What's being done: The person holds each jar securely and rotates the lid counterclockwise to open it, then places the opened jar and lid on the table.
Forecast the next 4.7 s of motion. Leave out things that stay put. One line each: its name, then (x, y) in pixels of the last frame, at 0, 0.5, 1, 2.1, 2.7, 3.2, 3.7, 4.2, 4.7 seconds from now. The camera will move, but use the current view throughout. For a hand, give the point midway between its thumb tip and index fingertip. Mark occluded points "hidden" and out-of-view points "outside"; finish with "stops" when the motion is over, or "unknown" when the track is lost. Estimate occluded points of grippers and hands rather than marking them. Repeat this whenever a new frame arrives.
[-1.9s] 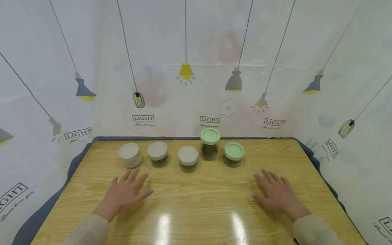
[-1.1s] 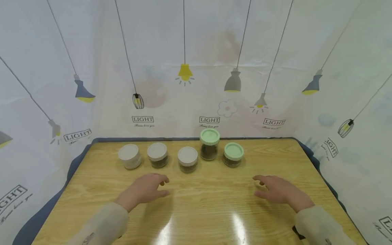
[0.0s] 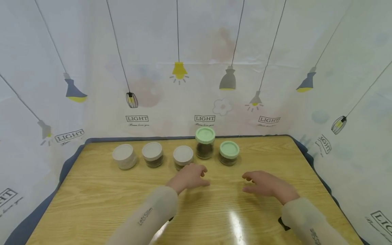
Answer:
short glass jar with dark contents: (228, 159) (228, 159) (228, 159) (228, 158) (230, 159) (232, 162) (227, 172) (217, 184) (215, 190)
green lid of the short jar: (230, 149) (230, 149) (230, 149) (229, 149) (231, 150) (233, 153) (228, 162) (219, 174) (217, 180)
left hand: (208, 174) (217, 167) (222, 161) (226, 152) (229, 155) (231, 158) (227, 164) (219, 176) (218, 180)
right hand: (241, 180) (239, 180) (238, 180) (236, 179) (239, 176) (244, 170) (244, 169) (238, 171) (226, 176)

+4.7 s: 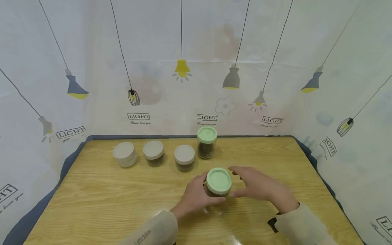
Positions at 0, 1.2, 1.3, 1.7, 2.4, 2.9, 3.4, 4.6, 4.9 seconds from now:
right hand: (228, 177) (211, 178) (210, 178) (209, 181) (211, 178) (212, 177) (211, 180) (208, 175) (209, 178)

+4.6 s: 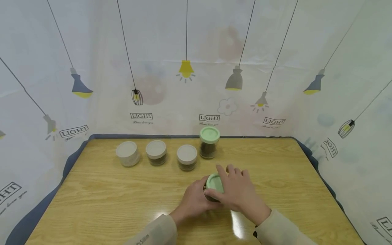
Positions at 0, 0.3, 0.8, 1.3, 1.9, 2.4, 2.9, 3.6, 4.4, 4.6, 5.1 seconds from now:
right hand: (211, 175) (212, 178) (212, 183) (212, 186) (212, 176) (213, 182) (214, 183) (215, 172) (215, 185) (214, 186) (213, 179)

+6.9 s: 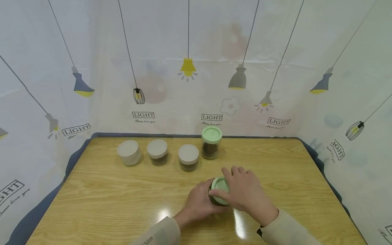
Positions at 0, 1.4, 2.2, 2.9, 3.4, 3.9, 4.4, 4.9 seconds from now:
green lid of the short jar: (222, 189) (221, 192) (222, 191) (221, 192) (222, 193) (224, 188) (229, 188) (240, 187)
right hand: (216, 177) (213, 188) (214, 187) (214, 192) (216, 192) (217, 188) (221, 185) (233, 183)

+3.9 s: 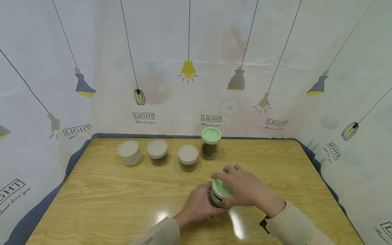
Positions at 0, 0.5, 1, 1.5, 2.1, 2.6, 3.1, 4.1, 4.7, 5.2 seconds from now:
short glass jar with dark contents: (218, 198) (219, 196) (225, 192) (228, 186) (238, 179) (241, 180) (240, 181) (246, 178) (252, 180) (256, 180)
green lid of the short jar: (224, 186) (228, 186) (239, 185) (252, 188) (263, 194) (270, 202) (266, 205) (267, 209) stops
left hand: (222, 193) (223, 190) (228, 189) (229, 183) (238, 176) (239, 177) (239, 178) (244, 176) (250, 178) (255, 178)
right hand: (216, 187) (220, 184) (232, 182) (244, 184) (253, 189) (262, 196) (260, 200) (264, 204) (262, 205) (266, 200)

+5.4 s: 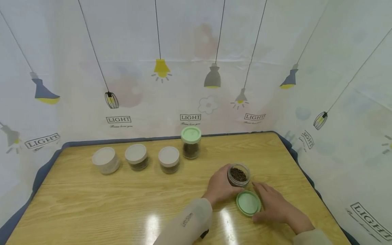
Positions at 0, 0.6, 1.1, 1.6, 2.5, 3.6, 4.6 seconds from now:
left hand: (238, 175) (238, 173) (226, 176) (210, 170) (185, 141) (192, 141) (198, 137)
right hand: (250, 196) (252, 191) (249, 180) (231, 169) (212, 169) (210, 170) (214, 170)

